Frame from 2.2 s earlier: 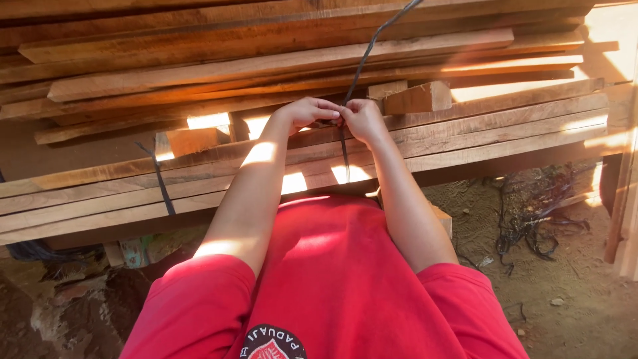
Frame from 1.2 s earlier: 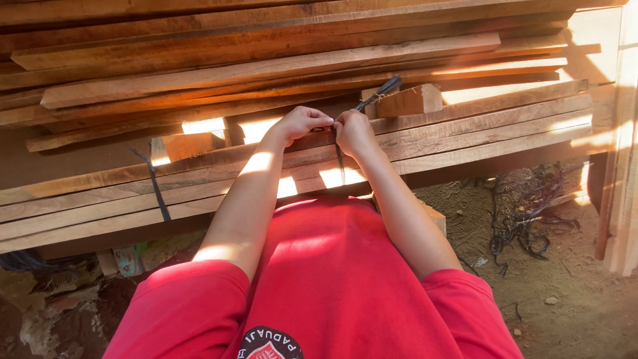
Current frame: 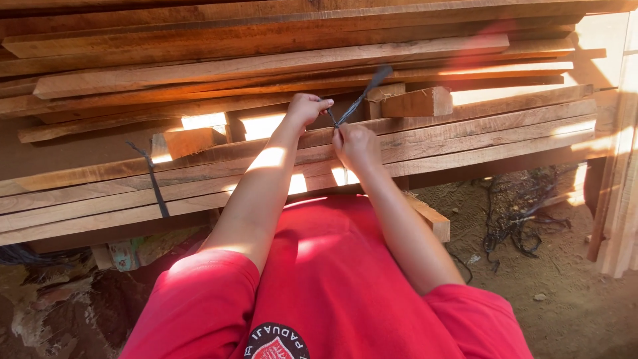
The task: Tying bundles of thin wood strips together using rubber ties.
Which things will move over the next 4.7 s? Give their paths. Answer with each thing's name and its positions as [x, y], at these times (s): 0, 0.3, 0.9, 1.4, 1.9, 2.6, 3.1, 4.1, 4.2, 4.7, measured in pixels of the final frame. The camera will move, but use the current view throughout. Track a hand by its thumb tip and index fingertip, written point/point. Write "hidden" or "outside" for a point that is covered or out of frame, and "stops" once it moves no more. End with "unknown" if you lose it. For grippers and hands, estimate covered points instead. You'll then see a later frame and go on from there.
bundle of thin wood strips: [301, 166] [301, 166] [301, 166] [301, 166] [301, 166] [301, 166] [301, 166] [303, 187] [307, 190] [313, 194]
black rubber tie: [336, 126] [335, 129] [336, 129] [334, 126] [335, 125] [334, 123] [335, 127] [333, 138] stops
left hand: [332, 103]/[327, 109] [334, 99]/[329, 102] [342, 112]/[339, 116] [337, 106]/[339, 115] [334, 106]/[335, 114] [335, 99]/[337, 110] [332, 102]/[340, 107] [292, 144]/[282, 135] [291, 146]/[284, 139] [292, 148]/[288, 141]
right hand: [336, 132]/[345, 140] [334, 141]/[341, 151] [334, 140]/[340, 146] [335, 132]/[329, 133] [334, 132]/[330, 142] [332, 133]/[329, 137] [334, 136]/[335, 140] [332, 142]/[339, 129] stops

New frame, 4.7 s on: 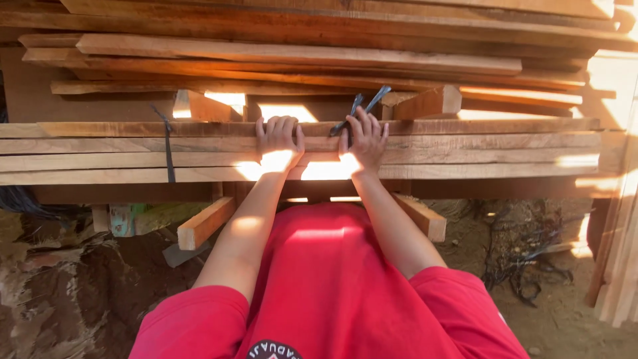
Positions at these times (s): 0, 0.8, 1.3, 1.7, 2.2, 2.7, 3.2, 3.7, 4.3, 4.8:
bundle of thin wood strips: [314, 151] [310, 142] [300, 143] [306, 153] [298, 144] [298, 133] [295, 152] [287, 154] [292, 138] [292, 146]
black rubber tie: [342, 126] [345, 123] [345, 124] [387, 98] [372, 106] [369, 102] [373, 110] [367, 135] [381, 141] [378, 149]
left hand: [300, 128]/[297, 122] [303, 125]/[300, 118] [302, 125]/[299, 119] [306, 142]/[291, 119] [306, 149]/[291, 126] [306, 148]/[295, 122] [290, 162]/[287, 155] [218, 169]/[254, 164] [269, 152]/[288, 146] [305, 158]/[283, 120]
right hand: [344, 131]/[347, 117] [346, 128]/[351, 113] [349, 129]/[350, 113] [331, 108]/[333, 97] [297, 140]/[318, 124] [297, 138]/[313, 125] [302, 144]/[317, 120] [286, 161]/[306, 119] [308, 147]/[312, 118] [313, 156]/[313, 118]

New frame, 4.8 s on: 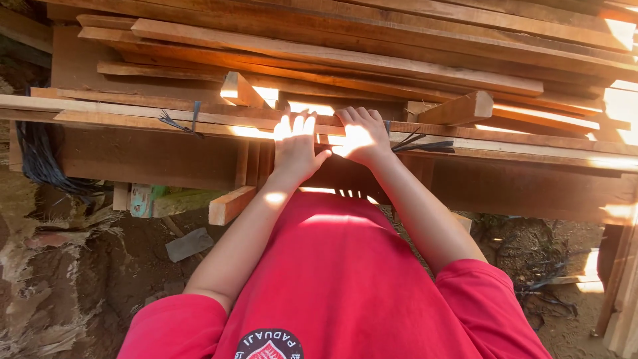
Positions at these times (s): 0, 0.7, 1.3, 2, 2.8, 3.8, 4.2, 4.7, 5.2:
bundle of thin wood strips: [327, 133] [339, 131] [334, 133] [340, 133] [333, 133] [334, 150] [331, 147] [330, 146] [325, 143]
black rubber tie: [397, 149] [409, 147] [411, 147] [416, 147] [411, 147] [407, 164] [409, 162] [409, 162] [414, 144]
left hand: [327, 152]/[311, 116] [324, 150]/[316, 115] [323, 149]/[319, 115] [326, 147]/[324, 112] [294, 150]/[309, 158] [248, 155]/[270, 159] [243, 166]/[263, 170] [263, 144]/[280, 155] [263, 153]/[278, 162]
right hand: [335, 152]/[338, 116] [350, 151]/[354, 117] [354, 150]/[357, 118] [357, 152]/[358, 117] [350, 153]/[353, 115] [347, 162]/[349, 126] [347, 159]/[349, 122] [354, 161]/[350, 129] [339, 158]/[348, 126]

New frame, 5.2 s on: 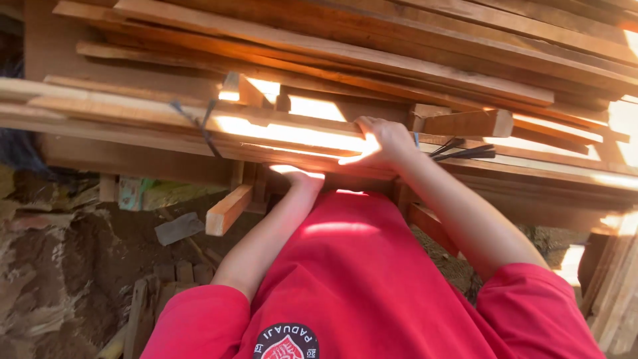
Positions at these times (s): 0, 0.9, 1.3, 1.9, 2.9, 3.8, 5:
bundle of thin wood strips: [334, 148] [331, 161] [333, 159] [329, 162] [345, 154] [493, 291] outside
black rubber tie: [431, 157] [405, 133] [409, 129] [410, 133] [478, 139] outside outside
left hand: [267, 158]/[281, 163] [299, 163]/[299, 167] [290, 165]/[292, 171] [281, 163]/[286, 172] [279, 159]/[293, 152] [408, 293]/[430, 227] outside
right hand: [348, 165]/[359, 128] [326, 147]/[345, 141] [331, 148]/[345, 139] [338, 155]/[345, 147] [372, 161]/[394, 124] outside outside

